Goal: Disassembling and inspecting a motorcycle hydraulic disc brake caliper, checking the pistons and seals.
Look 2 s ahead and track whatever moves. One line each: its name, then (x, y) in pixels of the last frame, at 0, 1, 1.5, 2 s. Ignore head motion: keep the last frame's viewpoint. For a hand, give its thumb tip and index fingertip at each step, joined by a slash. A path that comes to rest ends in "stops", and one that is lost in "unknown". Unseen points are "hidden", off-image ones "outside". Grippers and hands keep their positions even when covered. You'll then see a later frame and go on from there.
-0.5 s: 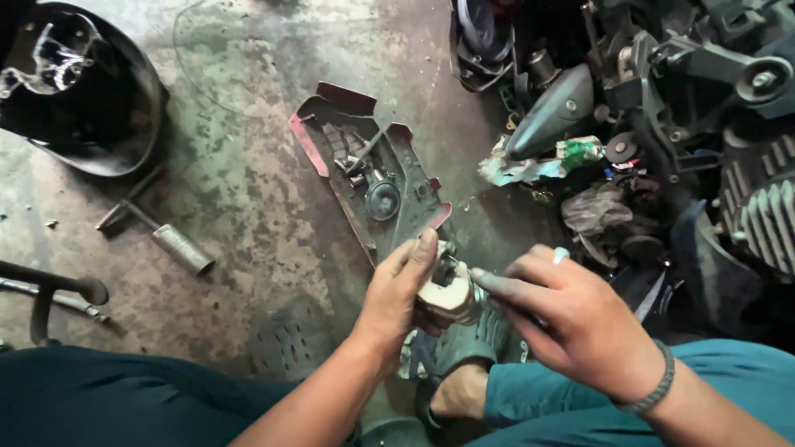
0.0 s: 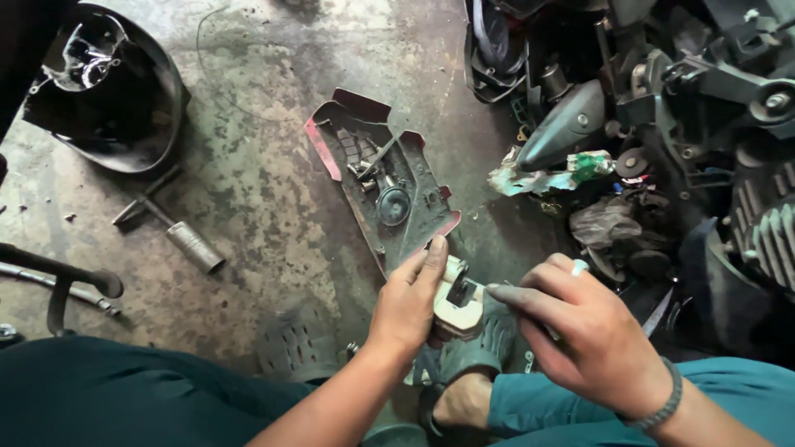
left hand: (439, 241)/(457, 270) (440, 238)/(448, 255) (429, 235)/(449, 260) (434, 238)/(457, 256)

